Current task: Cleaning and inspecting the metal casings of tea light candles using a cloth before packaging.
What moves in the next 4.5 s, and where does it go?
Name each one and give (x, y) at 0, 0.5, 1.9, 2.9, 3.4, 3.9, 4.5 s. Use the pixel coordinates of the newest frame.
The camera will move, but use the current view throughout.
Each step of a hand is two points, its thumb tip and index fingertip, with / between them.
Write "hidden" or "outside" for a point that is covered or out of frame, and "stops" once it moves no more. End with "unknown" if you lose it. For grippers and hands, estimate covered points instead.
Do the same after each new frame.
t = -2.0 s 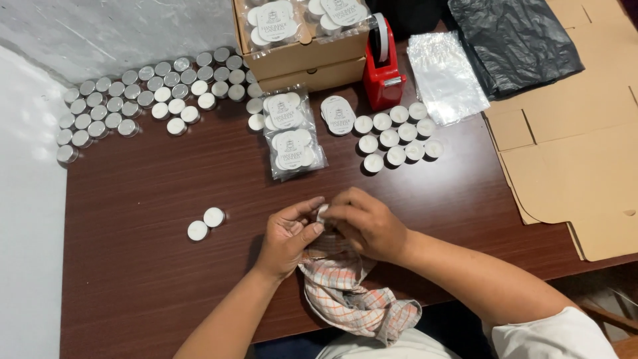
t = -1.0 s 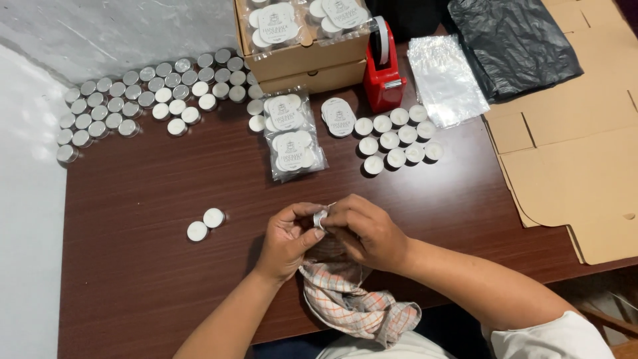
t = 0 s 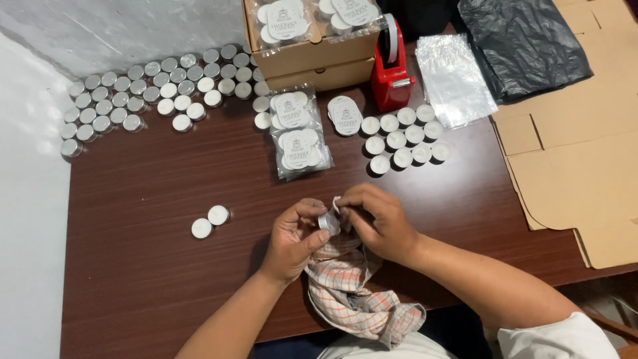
left hand: (329, 234)/(323, 214) (330, 231)/(325, 209) (326, 227)/(328, 205) (321, 223)/(327, 203) (324, 224)/(331, 205) (328, 228)/(335, 210) (324, 224)/(331, 204)
right hand: (343, 205)/(337, 204) (339, 209)/(334, 207) (337, 217)/(332, 217) (336, 227)/(328, 230) (334, 231)/(329, 233) (337, 214)/(331, 216) (333, 228)/(330, 230)

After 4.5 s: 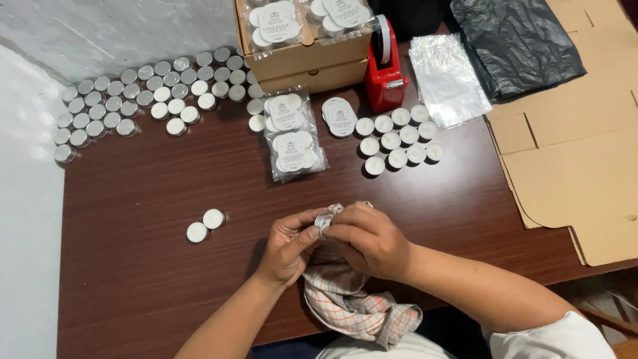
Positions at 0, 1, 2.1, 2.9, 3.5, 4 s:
left hand: (320, 227)/(327, 206) (318, 226)/(325, 206) (311, 218)/(313, 202) (320, 225)/(323, 203) (313, 222)/(322, 204) (322, 221)/(331, 203)
right hand: (328, 231)/(326, 233) (330, 233)/(325, 235) (329, 224)/(322, 226) (336, 212)/(330, 210) (334, 227)/(329, 228) (332, 223)/(326, 222)

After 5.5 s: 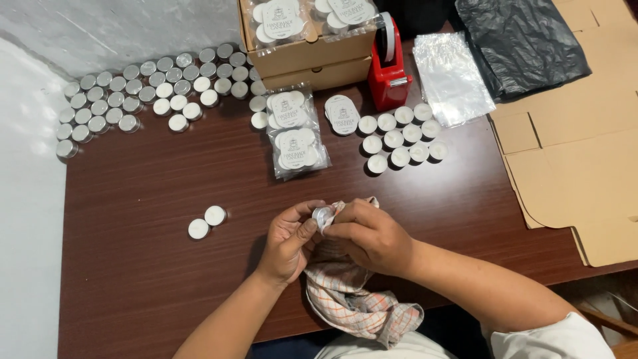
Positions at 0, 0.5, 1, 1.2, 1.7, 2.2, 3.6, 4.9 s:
plaid cloth: (343, 292) (344, 288) (346, 291) (350, 282) (355, 272) (351, 276) (345, 288) (343, 290)
tea light candle in metal cup: (323, 216) (325, 217) (336, 224) (379, 186) (447, 173) hidden (447, 168) (447, 168)
tea light candle in metal cup: (214, 215) (214, 215) (214, 215) (214, 215) (214, 215) (214, 215) (334, 219) (319, 211)
left hand: (315, 218)/(323, 201) (318, 220)/(325, 202) (335, 229)/(332, 197) (355, 249)/(350, 216) (359, 256)/(358, 227) (360, 255)/(357, 226) (338, 227)/(342, 205) (328, 218)/(333, 207)
right hand: (332, 232)/(328, 231) (344, 207)/(337, 203) (334, 229)/(324, 211) (374, 198)/(372, 169) (440, 184)/(451, 169) (418, 192)/(422, 174) (347, 213)/(337, 198) (323, 258)/(318, 197)

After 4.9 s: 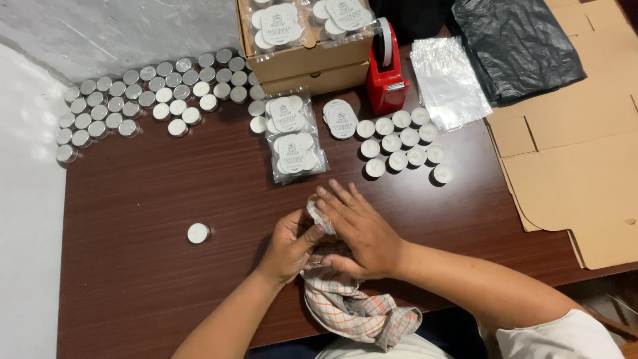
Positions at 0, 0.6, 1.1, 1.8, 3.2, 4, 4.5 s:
left hand: (326, 223)/(331, 212) (323, 222)/(328, 213) (318, 219)/(325, 213) (338, 243)/(337, 235) (315, 230)/(311, 206) (323, 236)/(321, 211) (329, 234)/(325, 211)
right hand: (321, 263)/(316, 203) (321, 267)/(315, 204) (325, 274)/(317, 211) (337, 270)/(317, 236) (326, 276)/(313, 227) (329, 281)/(316, 229) (328, 293)/(311, 235)

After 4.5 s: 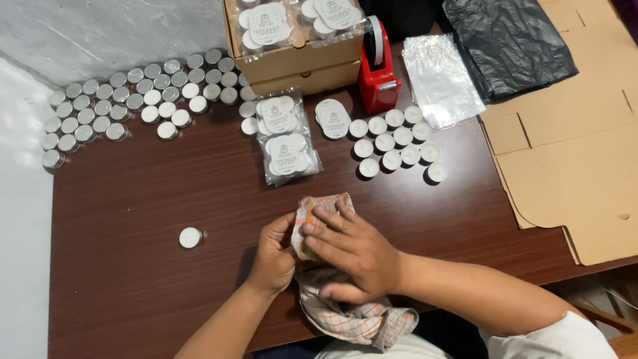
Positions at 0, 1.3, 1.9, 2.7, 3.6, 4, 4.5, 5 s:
plaid cloth: (329, 297) (334, 297) (335, 290) (341, 301) stops
left hand: (321, 238)/(317, 215) (335, 252)/(332, 235) (308, 235)/(315, 214) (317, 243)/(322, 222) (311, 246)/(319, 228) (314, 245)/(319, 228) (308, 240)/(312, 220) (307, 242)/(315, 219)
right hand: (321, 299)/(302, 240) (323, 263)/(312, 247) (345, 232)/(331, 226) (331, 243)/(325, 242) (333, 251)/(324, 243) (332, 242)/(322, 234) (335, 240)/(324, 236) (329, 255)/(316, 251)

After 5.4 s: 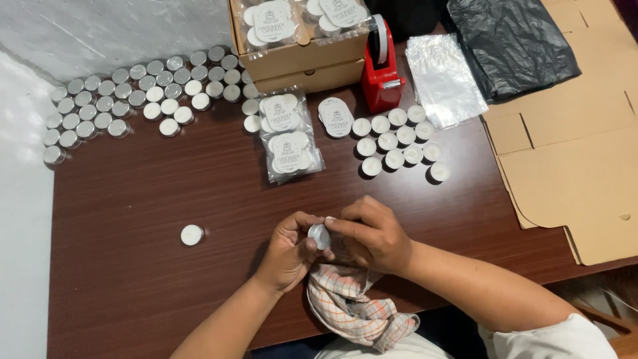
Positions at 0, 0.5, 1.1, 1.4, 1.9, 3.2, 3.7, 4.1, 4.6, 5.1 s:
tea light candle in metal cup: (319, 236) (323, 235) (326, 229) (323, 226) (327, 224) (321, 222) (326, 219) (323, 218) (324, 222) (333, 230)
left hand: (313, 244)/(324, 222) (330, 245)/(325, 224) (341, 243)/(333, 217) (336, 237)/(328, 214) (341, 238)/(331, 212) (335, 237)/(316, 213) (335, 225)/(330, 206) (316, 209)/(332, 206) (325, 221)/(331, 212) (340, 229)/(336, 222)
right hand: (343, 230)/(332, 225) (334, 237)/(329, 238) (341, 219)/(330, 220) (338, 222)/(328, 223) (340, 222)/(329, 221) (340, 222)/(328, 222) (339, 225)/(329, 222) (337, 219)/(331, 220) (333, 222)/(328, 220) (334, 245)/(328, 211)

